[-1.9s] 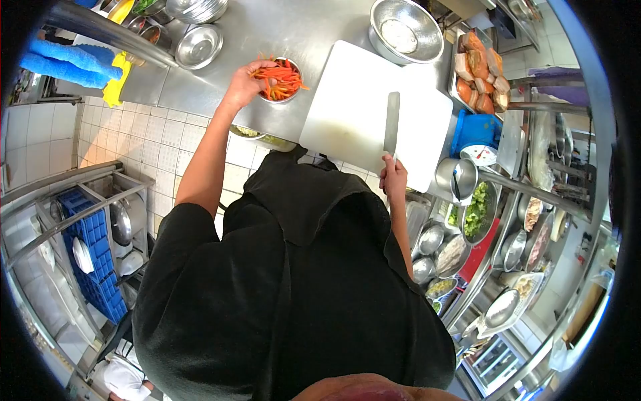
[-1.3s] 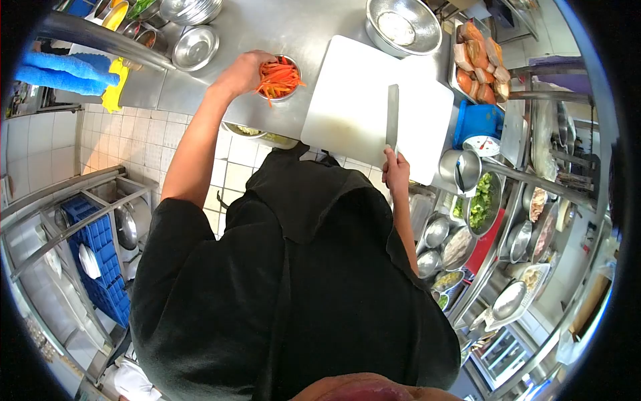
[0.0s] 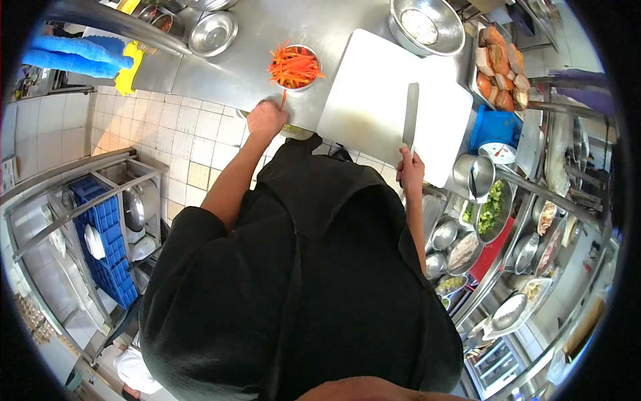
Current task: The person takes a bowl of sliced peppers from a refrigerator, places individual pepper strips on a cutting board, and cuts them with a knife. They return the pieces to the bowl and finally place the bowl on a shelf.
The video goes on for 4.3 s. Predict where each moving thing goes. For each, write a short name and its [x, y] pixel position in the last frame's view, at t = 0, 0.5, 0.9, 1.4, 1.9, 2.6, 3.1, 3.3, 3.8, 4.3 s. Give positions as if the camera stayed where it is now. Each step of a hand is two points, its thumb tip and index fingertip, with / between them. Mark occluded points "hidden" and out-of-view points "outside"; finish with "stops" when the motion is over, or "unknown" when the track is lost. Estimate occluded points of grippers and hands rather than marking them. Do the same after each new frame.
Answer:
steel cleaver knife: [411, 121] [410, 121] [410, 123] [377, 102] [354, 97] [394, 122] [398, 124] [402, 126] [390, 90] [380, 91]
thin red pepper strip: [282, 102] [299, 118] [352, 119] [352, 119] [347, 121] [352, 117] stops
thin red pepper strip: hidden hidden hidden hidden hidden [279, 70] [267, 65] [290, 71] [359, 101] [351, 102]
left hand: [280, 112]/[277, 112] [289, 125]/[286, 124] [339, 118]/[337, 114] [337, 133]/[330, 127] [336, 132]/[329, 128] [281, 80]/[276, 72] [260, 73]/[258, 71] [280, 81]/[280, 79] [342, 107]/[341, 104] [340, 107]/[337, 106]
right hand: [404, 147]/[399, 154] [403, 148]/[398, 154] [403, 148]/[399, 158] [383, 136]/[371, 139] [364, 127]/[353, 134] [395, 153]/[383, 154] [399, 154]/[387, 155] [402, 155]/[390, 156] [394, 124]/[380, 124] [387, 120]/[374, 125]

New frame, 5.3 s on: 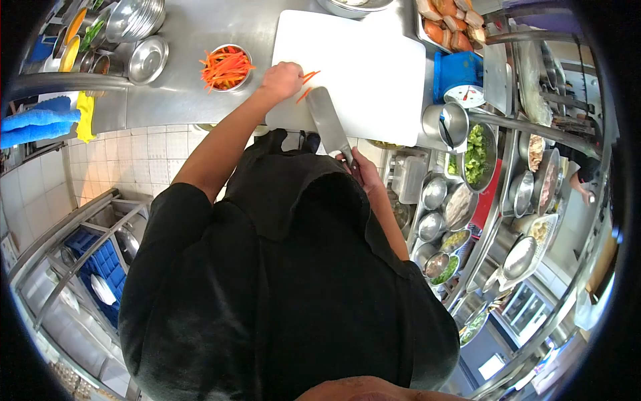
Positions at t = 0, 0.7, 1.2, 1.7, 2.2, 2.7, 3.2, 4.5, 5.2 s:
steel cleaver knife: [330, 125] [329, 115] [325, 114] [298, 106] [300, 88] [325, 102] [338, 106] [336, 106] [326, 99]
thin red pepper strip: [303, 95] [303, 95] [306, 79] [270, 68] hidden hidden hidden hidden hidden
thin red pepper strip: [311, 75] [310, 76] [311, 74] [274, 63] hidden hidden hidden hidden hidden
wide red pepper strip: hidden hidden hidden hidden hidden [233, 57] [248, 38] [324, 103] [323, 102]
left hand: [298, 79]/[300, 77] [283, 89]/[278, 88] [305, 86]/[304, 82] [263, 76]/[265, 67] [222, 74]/[221, 65] [225, 63]/[224, 57] [243, 46]/[248, 45] [317, 97]/[318, 96] [317, 97]/[318, 95]
right hand: [355, 147]/[338, 158] [353, 135]/[336, 148] [349, 134]/[331, 145] [332, 123]/[318, 140] [334, 109]/[318, 124] [353, 124]/[335, 136] [353, 134]/[344, 137] [349, 137]/[348, 133] [343, 127]/[342, 122]

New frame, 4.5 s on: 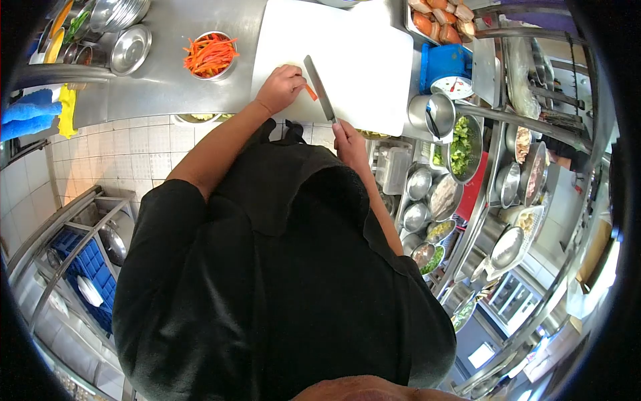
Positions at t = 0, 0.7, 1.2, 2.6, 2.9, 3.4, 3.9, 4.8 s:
steel cleaver knife: [322, 94] [312, 87] [310, 72] [308, 80] [306, 77] [319, 54] [333, 124] [258, 65]
wide red pepper strip: [309, 91] [308, 90] [308, 90] hidden hidden [308, 87] [311, 94] [209, 59]
left hand: [302, 85]/[303, 84] [303, 85]/[303, 83] [300, 85]/[301, 82] [298, 80]/[299, 80] [298, 81]/[299, 79] [296, 81]/[298, 79] [304, 91]/[307, 89] [201, 62]/[203, 54]
right hand: [335, 126]/[333, 122] [328, 115]/[328, 110] [326, 102]/[322, 104] [323, 109]/[318, 112] [320, 104]/[318, 106] [339, 81]/[327, 99] [356, 147]/[340, 152] [301, 83]/[290, 102]

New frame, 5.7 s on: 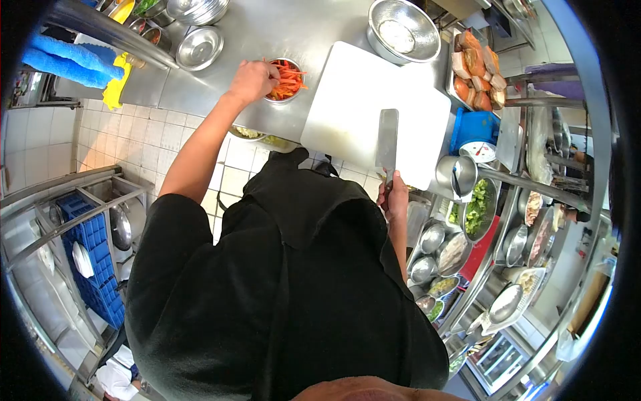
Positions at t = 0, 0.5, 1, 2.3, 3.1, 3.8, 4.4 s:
small bunch of red pepper strips: hidden hidden hidden [270, 74] [266, 62] [286, 70] hidden
left hand: [274, 83]/[273, 78] [270, 72]/[270, 69] [272, 73]/[271, 66] [262, 80]/[266, 70] [266, 67]/[268, 63] [277, 86]/[285, 76] [281, 78]/[281, 78]

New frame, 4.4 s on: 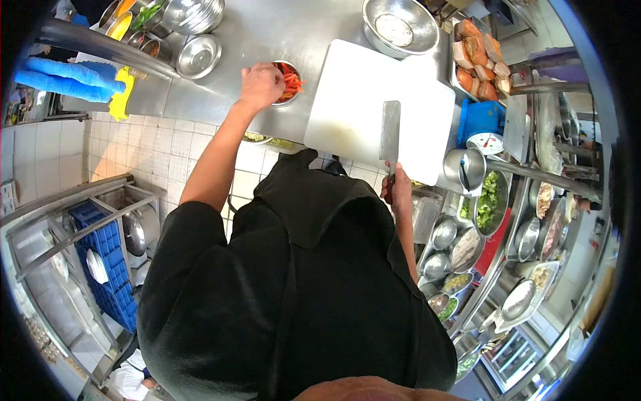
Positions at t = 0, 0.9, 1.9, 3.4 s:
steel cleaver knife: [390, 137] [392, 125] [388, 120] [388, 120]
wide red pepper strip: hidden [325, 103] [296, 75] hidden
left hand: [279, 81]/[279, 81] [318, 104]/[322, 103] [262, 86]/[263, 78] [259, 90]/[260, 81]
right hand: [399, 163]/[385, 164] [386, 151]/[399, 141] [292, 83]/[295, 75] [387, 148]/[390, 145]

